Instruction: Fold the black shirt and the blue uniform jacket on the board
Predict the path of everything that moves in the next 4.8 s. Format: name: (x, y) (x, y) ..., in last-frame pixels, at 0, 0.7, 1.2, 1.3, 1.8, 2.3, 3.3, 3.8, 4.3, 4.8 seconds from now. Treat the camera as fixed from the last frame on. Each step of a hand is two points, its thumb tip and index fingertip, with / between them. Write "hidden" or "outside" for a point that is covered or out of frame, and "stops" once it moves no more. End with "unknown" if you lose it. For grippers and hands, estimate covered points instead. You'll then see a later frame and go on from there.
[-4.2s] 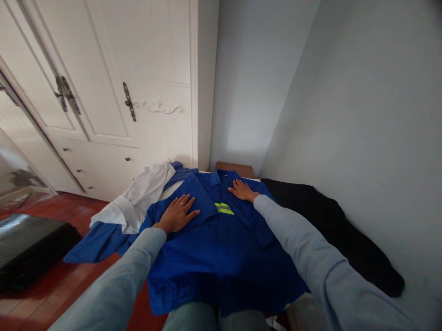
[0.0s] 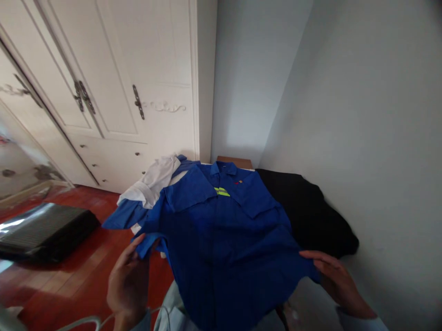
blue uniform jacket: (220, 230) (247, 165) (230, 175) (228, 178) (223, 179) (222, 178) (218, 184) (218, 193) (226, 197) (226, 184)
left hand: (141, 250)/(141, 236) (150, 140)/(152, 140) (192, 151)/(186, 146) (191, 160)/(187, 156) (184, 169)/(177, 173) (170, 183)/(165, 186) unknown
right hand: (312, 258)/(299, 253) (302, 156)/(296, 156) (259, 160)/(262, 164) (259, 169)/(261, 170) (260, 171)/(263, 172) (272, 190)/(273, 185) (283, 202)/(284, 192) (288, 203)/(285, 194) unknown

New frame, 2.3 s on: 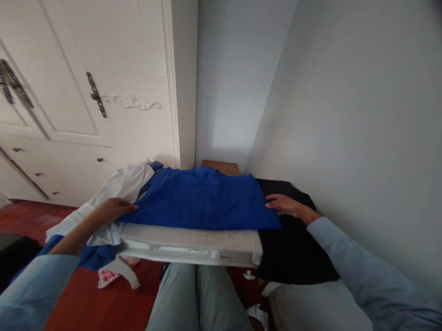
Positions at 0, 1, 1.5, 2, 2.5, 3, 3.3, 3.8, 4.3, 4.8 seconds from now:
blue uniform jacket: (204, 200) (200, 205) (198, 226) (211, 220) (210, 208) (203, 212) stops
right hand: (265, 206)/(264, 198) (279, 223)/(277, 207) (285, 224)/(278, 210) unknown

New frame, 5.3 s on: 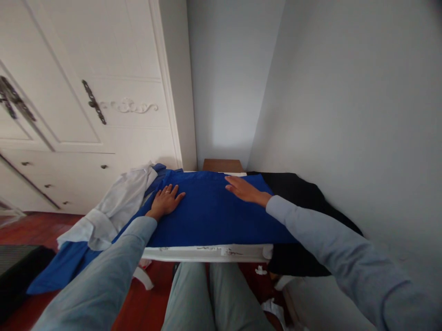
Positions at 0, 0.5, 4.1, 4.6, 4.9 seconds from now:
right hand: (225, 188)/(223, 179) (220, 233)/(213, 215) (250, 254)/(241, 224) (262, 240)/(254, 230) (254, 261)/(245, 263)

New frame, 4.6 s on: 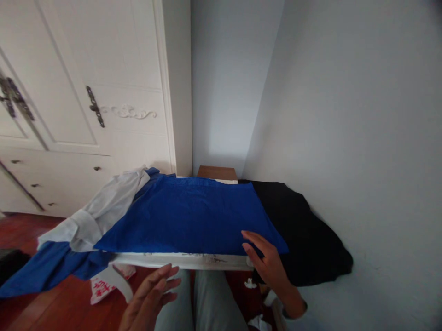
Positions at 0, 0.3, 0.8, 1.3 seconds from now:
left hand: (170, 275)/(172, 265) (200, 258)/(201, 252) (202, 242)/(204, 247) (192, 241)/(197, 246)
right hand: (244, 245)/(238, 236) (235, 266)/(227, 269) (231, 259)/(222, 261) (284, 217)/(260, 222)

